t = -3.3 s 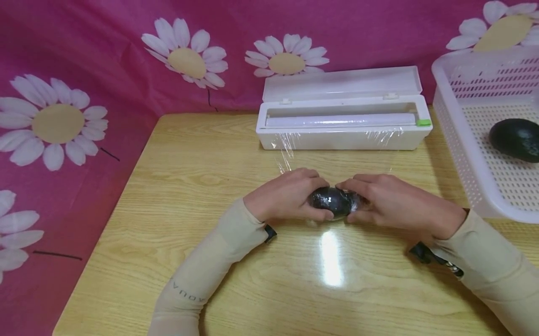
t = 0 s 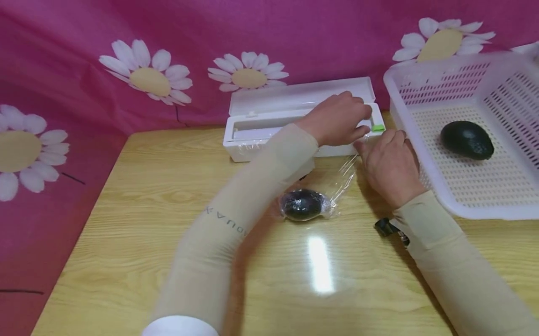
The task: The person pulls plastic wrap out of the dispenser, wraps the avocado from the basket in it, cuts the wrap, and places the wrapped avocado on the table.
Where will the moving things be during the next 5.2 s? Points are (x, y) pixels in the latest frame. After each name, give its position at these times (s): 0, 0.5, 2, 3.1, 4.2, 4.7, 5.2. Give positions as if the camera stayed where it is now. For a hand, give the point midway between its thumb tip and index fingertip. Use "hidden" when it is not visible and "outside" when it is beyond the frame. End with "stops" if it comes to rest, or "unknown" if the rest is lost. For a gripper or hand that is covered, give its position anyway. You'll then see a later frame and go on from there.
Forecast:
left hand: (363, 129) (373, 128) (359, 129) (318, 133) (288, 136) (262, 139) (249, 141)

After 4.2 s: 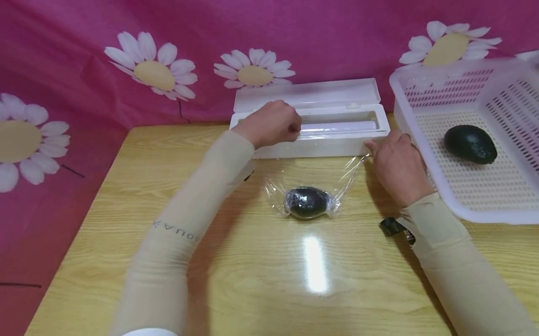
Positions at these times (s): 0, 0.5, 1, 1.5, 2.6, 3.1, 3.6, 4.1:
left hand: (293, 135) (267, 137) (254, 139) (246, 139) (240, 137) (257, 168) (278, 199) (323, 201)
right hand: (381, 144) (382, 144) (382, 142) (381, 143) (382, 145) (374, 152) (356, 151) (355, 148)

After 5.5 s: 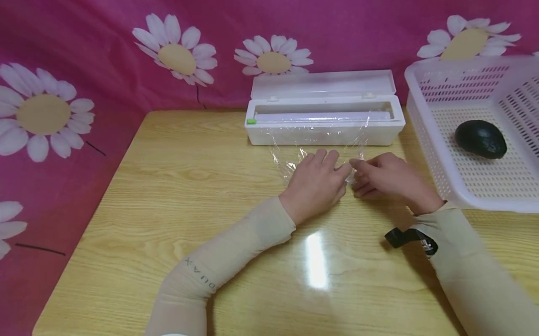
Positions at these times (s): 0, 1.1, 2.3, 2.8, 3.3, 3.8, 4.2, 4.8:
clear plastic wrap sheet: (324, 159) (314, 161) (310, 164) (316, 164) (322, 168) (327, 170) stops
left hand: (344, 175) (337, 180) (277, 151) (308, 152) (330, 169) (327, 173) (325, 177) (317, 178)
right hand: (351, 169) (336, 180) (339, 180) (337, 182) (336, 185) (338, 150) (330, 142) (340, 148)

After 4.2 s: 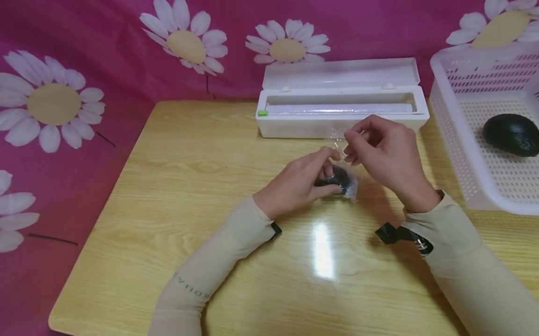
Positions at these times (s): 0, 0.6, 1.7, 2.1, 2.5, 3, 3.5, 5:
clear plastic wrap sheet: (340, 169) (341, 168) (342, 170) (342, 172) (341, 173) (339, 173) (339, 174) (329, 172)
left hand: (340, 174) (330, 175) (333, 173) (331, 173) (330, 177) (331, 178) (331, 180) (329, 182)
right hand: (346, 137) (357, 143) (372, 186) (365, 191) (366, 192) (366, 157) (337, 135) (324, 182)

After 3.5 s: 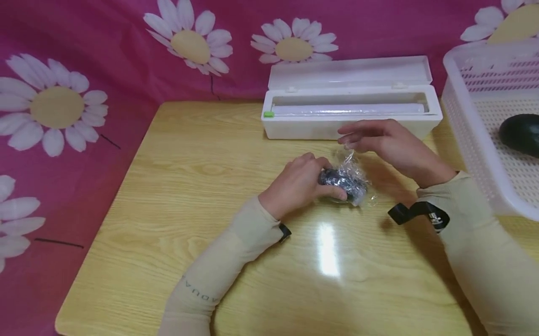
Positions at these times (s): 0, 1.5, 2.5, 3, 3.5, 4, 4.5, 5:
left hand: (340, 182) (337, 185) (331, 177) (331, 182) (336, 179) (334, 176) (335, 176) (344, 172)
right hand: (346, 136) (332, 186) (338, 211) (357, 184) (358, 181) (368, 183) (362, 201) (360, 199)

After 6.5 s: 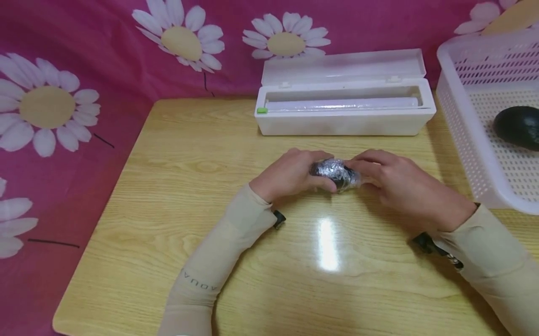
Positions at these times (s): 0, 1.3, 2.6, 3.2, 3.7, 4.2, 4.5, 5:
left hand: (337, 174) (327, 169) (329, 168) (325, 171) (326, 170) (326, 172) (323, 169) (323, 167)
right hand: (353, 173) (348, 168) (346, 168) (342, 167) (344, 167) (339, 172) stops

